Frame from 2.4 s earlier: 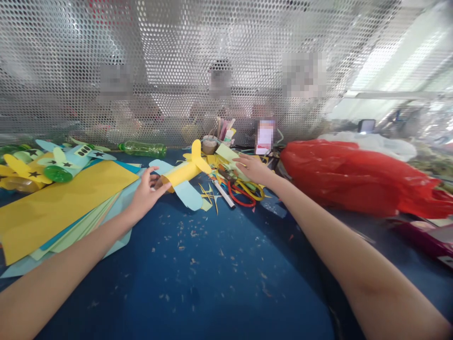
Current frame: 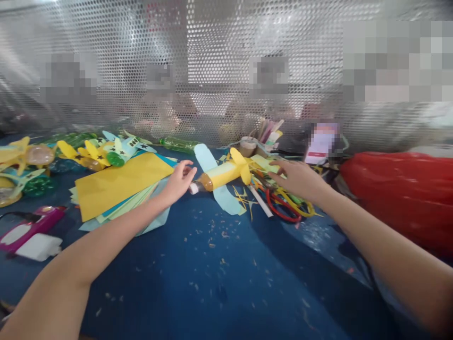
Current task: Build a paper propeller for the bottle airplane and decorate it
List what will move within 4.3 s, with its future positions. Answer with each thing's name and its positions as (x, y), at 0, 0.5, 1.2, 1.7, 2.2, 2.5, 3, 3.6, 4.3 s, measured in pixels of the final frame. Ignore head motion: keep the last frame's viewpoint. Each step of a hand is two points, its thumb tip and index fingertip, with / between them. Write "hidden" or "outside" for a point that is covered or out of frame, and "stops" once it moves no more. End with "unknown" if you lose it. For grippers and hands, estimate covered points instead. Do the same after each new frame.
yellow bottle airplane with blue wings: (222, 176) (222, 176) (215, 171) (211, 168) (212, 165) (212, 164) (215, 164) stops
bunch of colored paper sheets with yellow top sheet: (120, 185) (120, 185) (116, 183) (115, 183) (114, 182) (111, 182) stops
left hand: (193, 168)/(193, 164) (158, 181)/(157, 176) (152, 178)/(152, 184) (158, 182)/(154, 178) (152, 173)/(150, 181) (151, 169)/(146, 176) (149, 165)/(149, 170) (161, 179)/(158, 175) (158, 175)/(154, 169)
right hand: (266, 172)/(267, 166) (221, 204)/(216, 197) (214, 187)/(213, 176) (211, 179)/(207, 168) (213, 170)/(209, 161) (213, 169)/(213, 158) (216, 169)/(215, 163) (229, 166)/(226, 160) (228, 169)/(231, 191)

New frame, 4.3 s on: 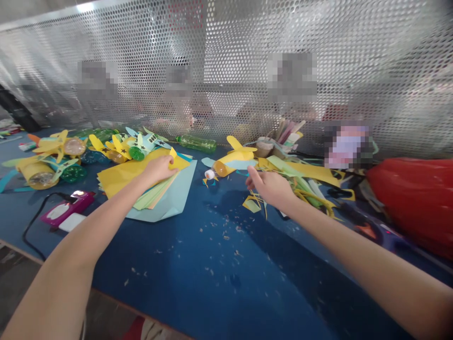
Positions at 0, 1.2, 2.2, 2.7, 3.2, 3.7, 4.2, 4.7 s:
peach paper sheet: hidden (164, 179) (166, 178) (219, 172) (281, 180) (248, 215) (252, 210) (248, 210)
bunch of colored paper sheets with yellow top sheet: (134, 174) (125, 173) (130, 175) stops
left hand: (176, 169)/(173, 164) (161, 165)/(172, 162) unknown
right hand: (247, 167)/(247, 189) (167, 191)/(158, 191) (172, 187)/(169, 189) (263, 150)/(261, 146) (269, 222)/(253, 212) (258, 256)/(249, 236) (269, 250)/(259, 245) (299, 232)/(307, 240)

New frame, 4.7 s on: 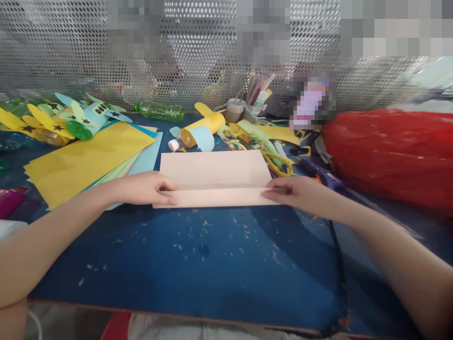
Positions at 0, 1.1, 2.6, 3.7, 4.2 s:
left hand: (177, 202)/(163, 204) (173, 197)/(168, 194) (170, 202)/(156, 201) (171, 199)/(165, 197) (171, 199)/(165, 197)
right hand: (262, 192)/(268, 199) (257, 187)/(267, 186) (258, 189)/(267, 190) (256, 185)/(267, 184) (256, 185)/(266, 179)

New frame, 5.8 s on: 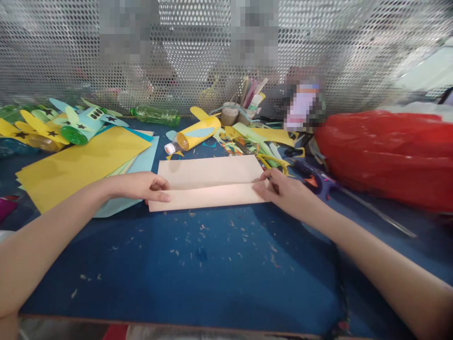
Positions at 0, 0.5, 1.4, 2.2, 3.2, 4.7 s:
peach paper sheet: (210, 183) (215, 185) (213, 202) (221, 187) (215, 205) (169, 152)
left hand: (171, 202)/(163, 201) (156, 222)/(167, 211) (197, 238)/(183, 242) (194, 243)/(172, 246) (186, 266)/(200, 266) (203, 194)/(198, 194)
right hand: (255, 185)/(262, 183) (282, 159)/(276, 184) (273, 178)/(268, 181) (287, 160)/(293, 157) (268, 178)/(257, 183) (200, 189)/(198, 177)

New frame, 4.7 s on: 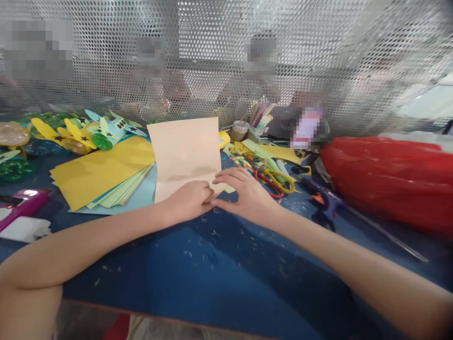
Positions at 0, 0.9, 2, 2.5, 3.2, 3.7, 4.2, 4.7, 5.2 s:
peach paper sheet: (188, 161) (205, 173) (203, 164) stops
left hand: (215, 201)/(210, 201) (183, 207)/(182, 207) (177, 196)/(178, 191) (178, 195)/(179, 188) (201, 212)/(216, 200) (208, 220)/(213, 199) stops
right hand: (214, 195)/(212, 185) (233, 196)/(236, 198) (229, 189)/(239, 187) (229, 187)/(238, 188) (231, 188)/(238, 192) (231, 186)/(238, 191) (227, 204)/(219, 196) (226, 204)/(216, 198) (237, 198)/(234, 202)

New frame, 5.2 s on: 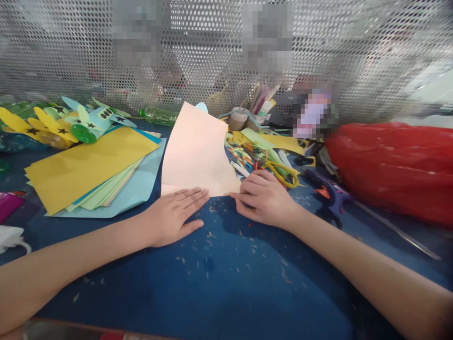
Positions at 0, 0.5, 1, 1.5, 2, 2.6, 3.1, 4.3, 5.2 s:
left hand: (203, 221)/(210, 197) (204, 223)/(209, 196) (191, 201)/(183, 206) unknown
right hand: (235, 197)/(232, 199) (232, 202)/(225, 198) (230, 201)/(223, 199) (231, 200)/(226, 201) (231, 200)/(227, 196) (233, 189)/(238, 191) (230, 187)/(239, 188) (238, 184)/(233, 177) (246, 195)/(253, 205)

